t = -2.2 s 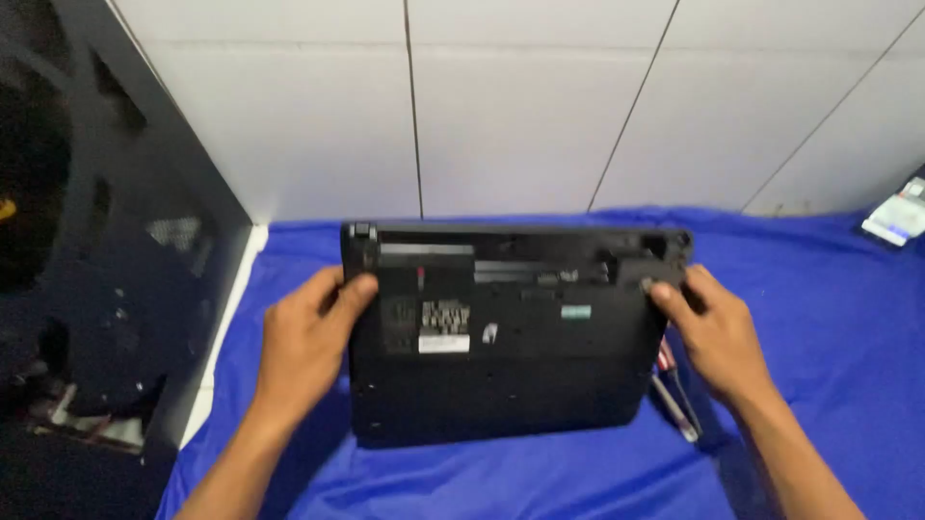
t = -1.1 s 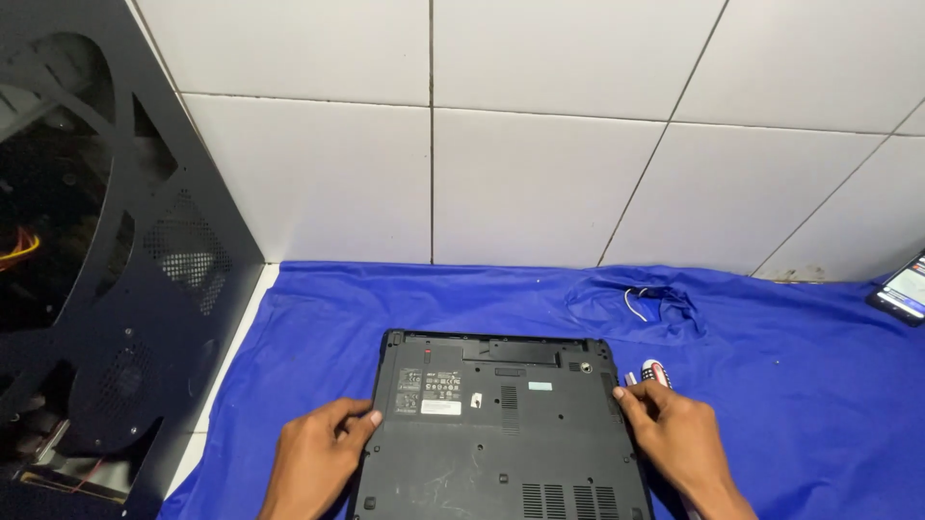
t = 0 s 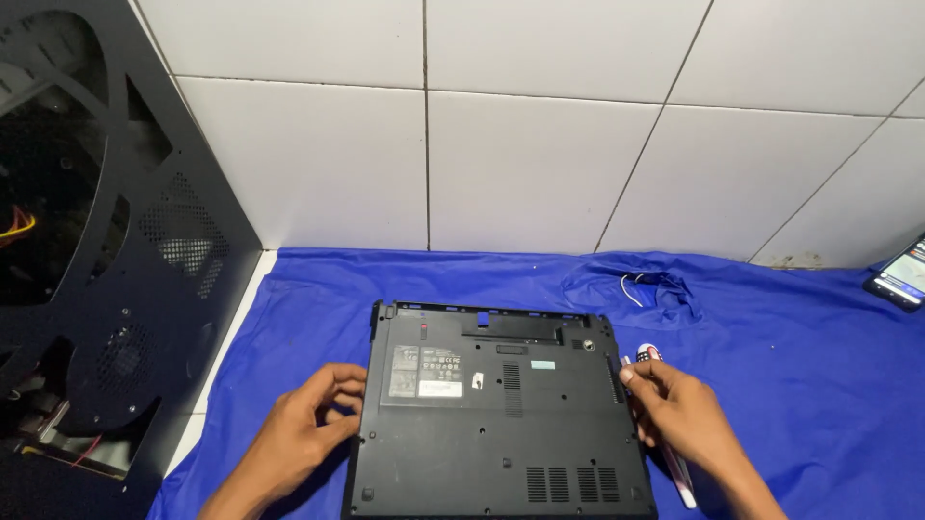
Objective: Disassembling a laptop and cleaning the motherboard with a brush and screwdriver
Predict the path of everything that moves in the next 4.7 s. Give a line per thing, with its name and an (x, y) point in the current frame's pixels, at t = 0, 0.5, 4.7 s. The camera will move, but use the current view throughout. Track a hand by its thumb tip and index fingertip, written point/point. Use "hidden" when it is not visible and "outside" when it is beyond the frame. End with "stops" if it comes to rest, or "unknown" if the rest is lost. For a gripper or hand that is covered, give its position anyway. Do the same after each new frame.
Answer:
black laptop bottom cover: (499, 409) (508, 428) (500, 216)
left hand: (359, 420)/(370, 384) (347, 420)/(363, 370) (404, 402)/(394, 373)
right hand: (626, 374)/(618, 383) (646, 362)/(648, 383) (720, 358)/(736, 364)

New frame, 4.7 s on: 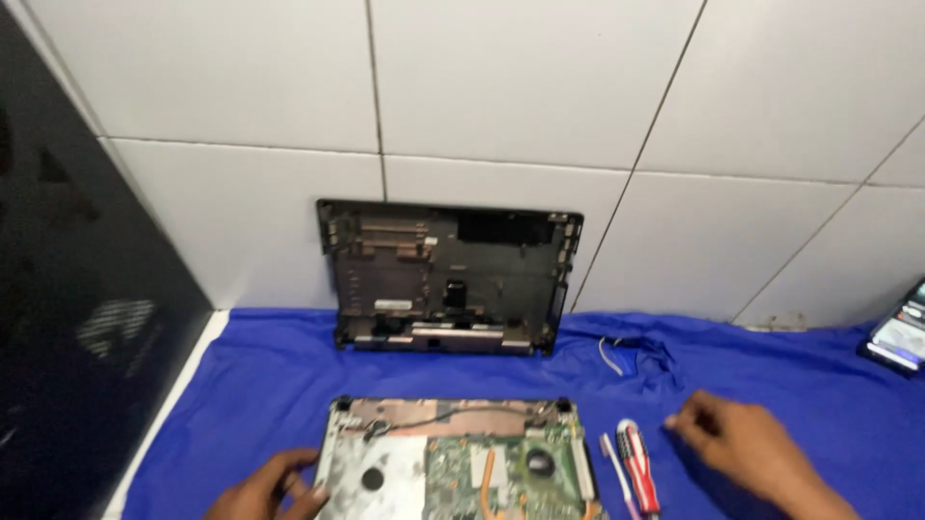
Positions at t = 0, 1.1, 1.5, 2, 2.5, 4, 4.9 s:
screwdriver with stars-and-stripes handle: (639, 480) (418, 474) (293, 457) outside (502, 418) (591, 435) (578, 496)
pink and white toothbrush: (622, 481) outside (609, 439) outside outside outside outside
left hand: (321, 493)/(314, 456) (380, 482)/outside (258, 435)/(269, 469) outside/(407, 513) (256, 498)/(260, 453) (312, 507)/(329, 489) (315, 507)/(329, 489)
right hand: (670, 427)/(686, 434) outside/(363, 471) (605, 427)/(609, 397) outside/(442, 486) outside (584, 481)/(596, 470) outside/(508, 519)

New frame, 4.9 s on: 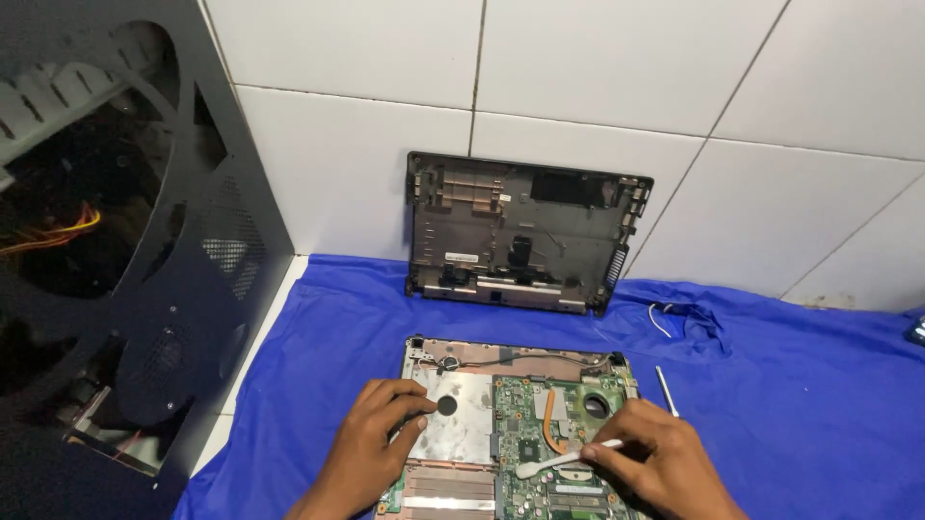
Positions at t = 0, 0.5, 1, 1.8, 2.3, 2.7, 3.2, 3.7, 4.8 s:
pink and white toothbrush: (581, 455) (533, 464) (502, 469) (579, 378) (582, 389) (590, 382) (607, 374) (580, 388) (625, 400)
left hand: (424, 419)/(434, 406) (425, 417)/(435, 403) (422, 417)/(436, 400) (425, 417)/(437, 404) (427, 420)/(441, 406) (424, 419)/(439, 405) (422, 421)/(437, 404) (424, 421)/(441, 404) outside/(507, 444)

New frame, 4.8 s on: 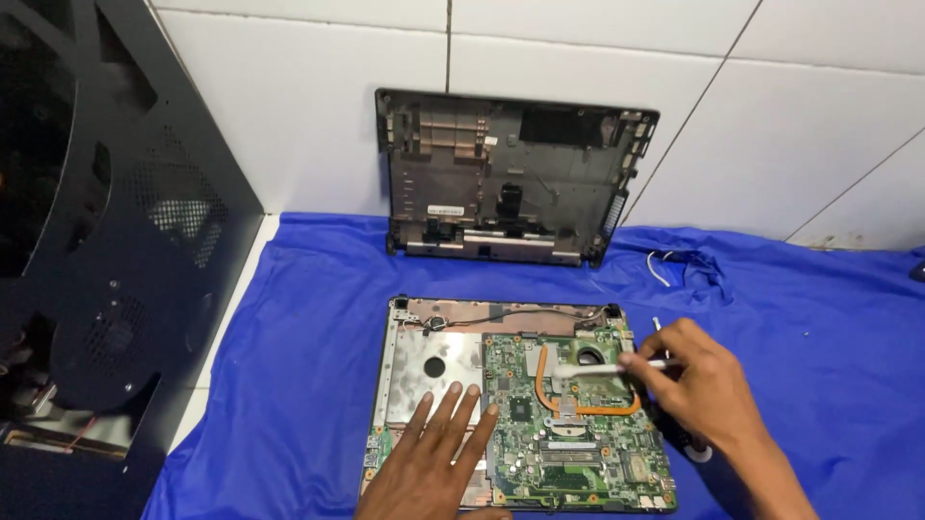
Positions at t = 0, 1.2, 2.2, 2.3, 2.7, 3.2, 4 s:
laptop body with green motherboard: (512, 402) (499, 363) stops
pink and white toothbrush: (619, 368) (586, 399) (565, 391) (575, 383) (565, 401) (563, 410) (562, 388)
left hand: (511, 513)/(494, 407) (480, 459)/(482, 392) stops
right hand: (625, 364)/(644, 360) (591, 374)/(601, 382) (584, 366)/(598, 380) (597, 355)/(613, 371) (586, 373)/(603, 387) (579, 379)/(607, 392) (579, 367)/(600, 378)

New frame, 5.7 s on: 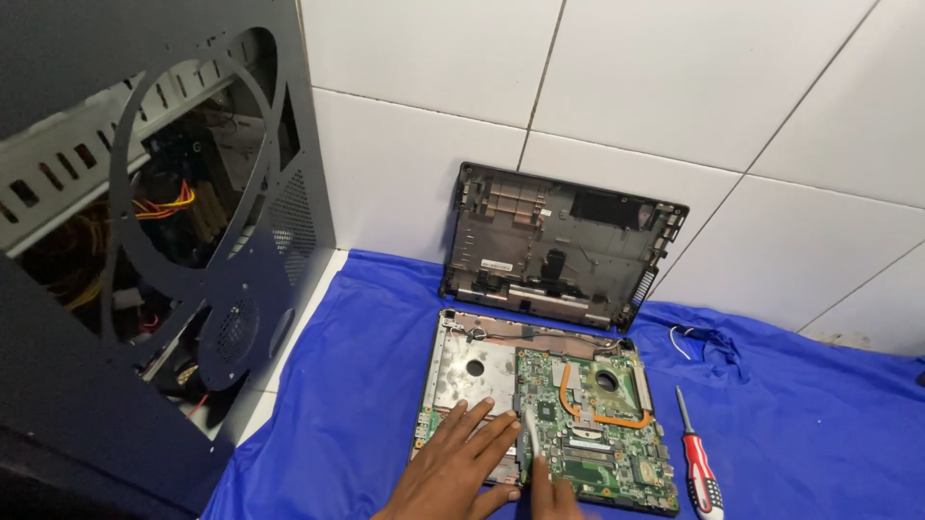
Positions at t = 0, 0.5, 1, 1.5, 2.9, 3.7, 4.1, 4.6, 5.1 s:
pink and white toothbrush: (536, 448) (536, 393) (594, 363) (574, 374) (638, 415) (605, 433) (610, 428) (597, 431) (606, 441)
right hand: (537, 482)/(535, 459) (562, 457)/(541, 405) (619, 379)/(602, 361) (589, 402)/(583, 381) (661, 405)/(676, 419) (630, 407)/(635, 416) (628, 406)/(639, 386) (623, 406)/(624, 400) (629, 411)/(624, 407)

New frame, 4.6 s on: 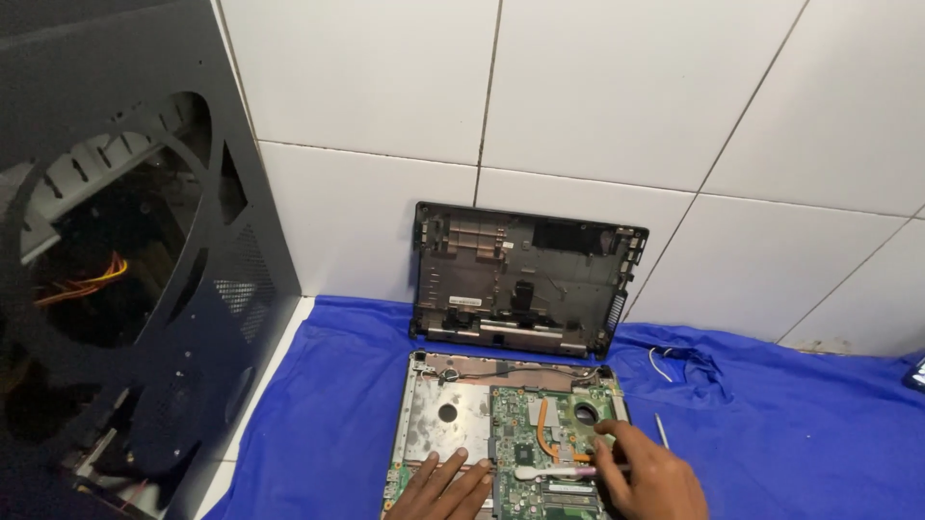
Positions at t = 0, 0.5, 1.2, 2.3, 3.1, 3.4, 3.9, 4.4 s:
pink and white toothbrush: (575, 471) (585, 482) (572, 483) (574, 478) (578, 484) (594, 489) (577, 495) (567, 516)
right hand: (600, 443)/(602, 435) (606, 447)/(602, 442) (607, 459)/(599, 428) (608, 455)/(597, 436) (611, 460)/(595, 449) (617, 458)/(605, 423) (596, 465)/(589, 427) (594, 475)/(579, 438)

